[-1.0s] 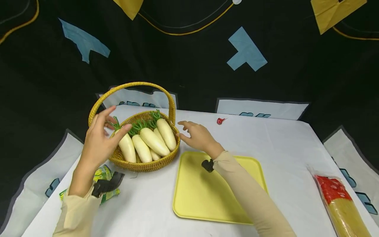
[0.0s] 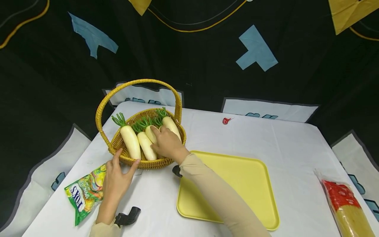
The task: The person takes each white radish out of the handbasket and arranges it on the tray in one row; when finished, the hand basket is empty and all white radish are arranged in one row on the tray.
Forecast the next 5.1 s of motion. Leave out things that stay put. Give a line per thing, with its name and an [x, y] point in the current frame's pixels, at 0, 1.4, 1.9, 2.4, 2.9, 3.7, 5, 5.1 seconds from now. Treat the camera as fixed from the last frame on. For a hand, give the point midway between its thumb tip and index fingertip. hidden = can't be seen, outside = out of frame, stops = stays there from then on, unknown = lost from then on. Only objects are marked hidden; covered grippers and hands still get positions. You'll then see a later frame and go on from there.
white radish with green top: [154, 137] [176, 130] [202, 148] [197, 175] [192, 182] stops
right hand: [148, 135] [172, 121] [199, 137] [194, 161] [187, 168] [184, 144] [162, 127] [163, 127]

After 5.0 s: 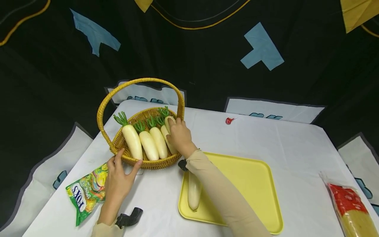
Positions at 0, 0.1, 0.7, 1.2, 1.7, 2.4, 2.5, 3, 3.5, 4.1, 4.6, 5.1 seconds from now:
white radish with green top: [171, 128] [172, 128] [171, 128] [170, 129] [185, 134] [221, 173] [219, 176] [211, 183] [208, 184] [210, 188] stops
right hand: [164, 126] [165, 126] [166, 125] [163, 122] [179, 125] [216, 161] [213, 164] [206, 170] [208, 165] [167, 123] [162, 128] [163, 133]

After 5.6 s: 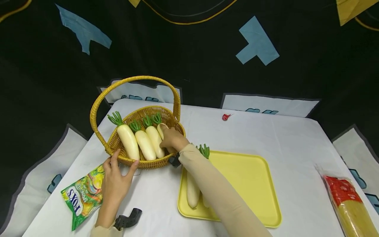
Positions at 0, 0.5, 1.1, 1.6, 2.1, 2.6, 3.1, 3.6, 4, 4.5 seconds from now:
white radish with green top: [164, 136] [164, 135] [164, 129] [200, 137] [226, 168] [222, 181] [221, 181] [217, 172] stops
right hand: [157, 134] [158, 132] [157, 122] [197, 131] [222, 159] [214, 171] [214, 164] [193, 133] [152, 115] [146, 126]

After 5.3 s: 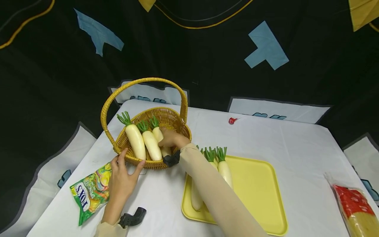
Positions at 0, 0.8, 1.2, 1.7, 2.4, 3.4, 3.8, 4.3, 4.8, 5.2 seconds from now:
white radish with green top: [161, 140] [164, 140] [166, 135] [199, 144] [242, 176] [242, 181] stops
right hand: [156, 135] [160, 131] [163, 125] [196, 136] [237, 167] [236, 170] [238, 155] [185, 131] [150, 130] [150, 138]

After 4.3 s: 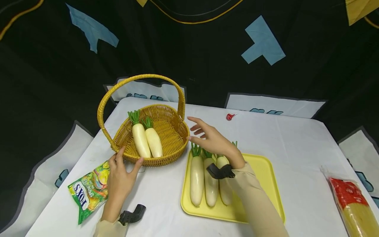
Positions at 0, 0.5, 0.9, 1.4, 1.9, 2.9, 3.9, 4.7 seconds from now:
white radish with green top: [154, 142] [154, 142] [153, 143] [153, 143] [154, 142] [171, 132] [255, 168] [251, 184]
right hand: [183, 128] [147, 128] [147, 136] [146, 138] [148, 136] [166, 123] [248, 158] [246, 168]

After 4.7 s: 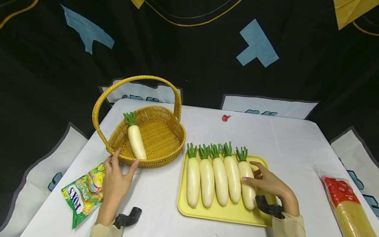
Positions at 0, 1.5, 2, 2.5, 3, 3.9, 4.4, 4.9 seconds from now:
white radish with green top: [137, 142] [137, 142] [136, 141] [137, 141] [138, 137] [194, 136] [260, 157] [263, 183]
right hand: [241, 169] [128, 126] [129, 137] [130, 137] [132, 130] [192, 129] [257, 148] [256, 170]

